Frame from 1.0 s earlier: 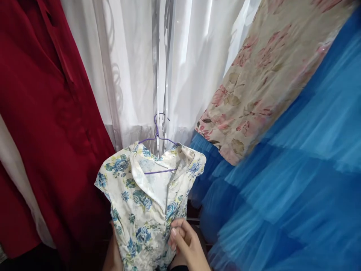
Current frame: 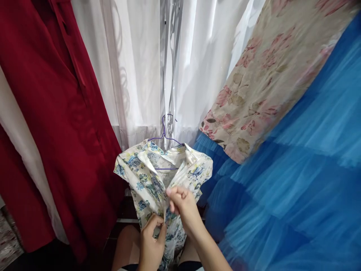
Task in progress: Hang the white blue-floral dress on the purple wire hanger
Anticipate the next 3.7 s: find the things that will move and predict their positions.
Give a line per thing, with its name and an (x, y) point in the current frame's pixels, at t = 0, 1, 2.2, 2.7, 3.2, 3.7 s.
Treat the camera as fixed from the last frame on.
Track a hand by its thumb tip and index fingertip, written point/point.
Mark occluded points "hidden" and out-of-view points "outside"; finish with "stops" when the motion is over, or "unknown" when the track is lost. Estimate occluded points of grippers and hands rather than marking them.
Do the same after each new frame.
white blue-floral dress: (161, 192) (155, 192) (176, 254) (188, 251) (190, 262) (178, 201)
left hand: (165, 224)/(165, 231) (135, 140)/(137, 142) (178, 219)/(181, 232) (182, 245)/(182, 213) outside/(176, 260) (151, 200)/(150, 203)
right hand: (167, 188)/(168, 200) (165, 165)/(169, 172) (180, 219)/(182, 234) (180, 231)/(185, 233) outside (201, 149)/(205, 153)

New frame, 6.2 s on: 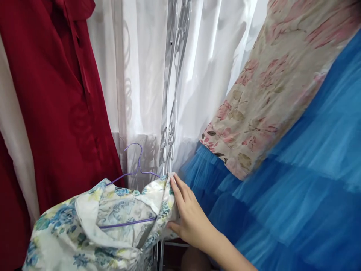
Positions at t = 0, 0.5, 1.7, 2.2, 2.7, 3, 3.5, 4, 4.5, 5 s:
white blue-floral dress: (102, 237) (171, 212) (157, 215) (179, 201) (172, 202) (166, 202) (171, 202) (165, 200) (190, 217) (170, 248)
purple wire hanger: (134, 188) (187, 161) (178, 153) stops
right hand: (172, 225)/(173, 179) (206, 191)/(210, 165) (173, 216)/(173, 230) (175, 233)/(176, 248) (174, 172)/(173, 182) (176, 154)/(175, 162) (178, 161)/(177, 170) (173, 190)/(176, 198) (207, 223)/(209, 233) (185, 250)/(175, 238)

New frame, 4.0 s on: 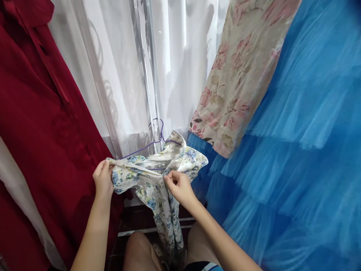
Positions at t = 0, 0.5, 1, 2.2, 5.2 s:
white blue-floral dress: (160, 188) (185, 198) (167, 226) (156, 193) hidden
left hand: (111, 159)/(112, 160) (160, 196)/(164, 196) (185, 263)/(197, 250) (125, 169)/(127, 168) unknown
right hand: (165, 178)/(169, 185) (201, 201)/(204, 209) (181, 226)/(173, 218) (181, 164)/(177, 159) unknown

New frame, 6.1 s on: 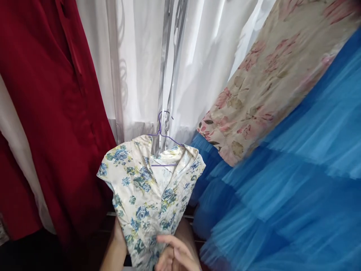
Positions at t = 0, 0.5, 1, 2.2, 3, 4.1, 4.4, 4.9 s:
white blue-floral dress: hidden (146, 196) (150, 184) (151, 186) (151, 187) (157, 185) (162, 191) (172, 243)
right hand: (174, 245)/(157, 238) (164, 206)/(164, 220) (165, 214)/(162, 228) (167, 145)/(163, 155) (160, 157)/(157, 167) (163, 182)/(168, 192) (178, 191)/(182, 199) (180, 195)/(171, 213)

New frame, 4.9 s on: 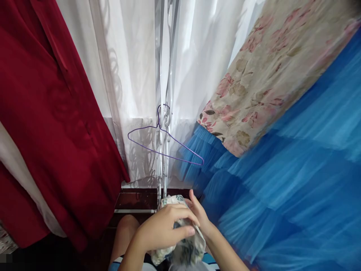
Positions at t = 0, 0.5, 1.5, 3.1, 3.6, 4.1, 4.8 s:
white blue-floral dress: (183, 245) (199, 251) (161, 181) (102, 225) (160, 186) (160, 188) (161, 189)
purple wire hanger: (162, 142) (162, 142) (162, 142) (136, 172) (173, 135) (171, 144) (171, 144)
right hand: (187, 193)/(179, 212) (220, 243)/(215, 242) (184, 147)/(176, 142) (171, 194)/(175, 158) (200, 160)/(203, 134) (194, 193)/(193, 187) (169, 204)/(171, 212)

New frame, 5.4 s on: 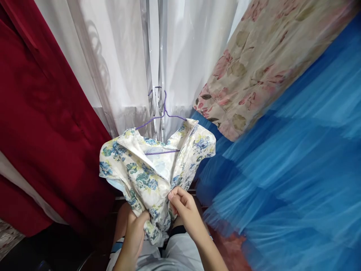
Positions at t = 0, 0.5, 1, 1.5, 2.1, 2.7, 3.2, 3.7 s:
white blue-floral dress: (157, 181) (168, 166) (162, 165) (165, 173) (167, 170) (179, 190) (182, 236) (175, 202)
left hand: (149, 208)/(142, 192) (167, 199)/(168, 200) (166, 198)/(172, 198) (162, 132)/(166, 129) (122, 144)/(123, 150) (171, 175)/(175, 181) (171, 204)/(181, 186) (134, 183)/(126, 183)
right hand: (169, 193)/(172, 203) (168, 197)/(172, 207) (170, 129)/(173, 135) (167, 132)/(172, 139) (167, 157)/(171, 163) (193, 176)/(188, 183) (179, 223)/(175, 229) (203, 182)/(195, 180)

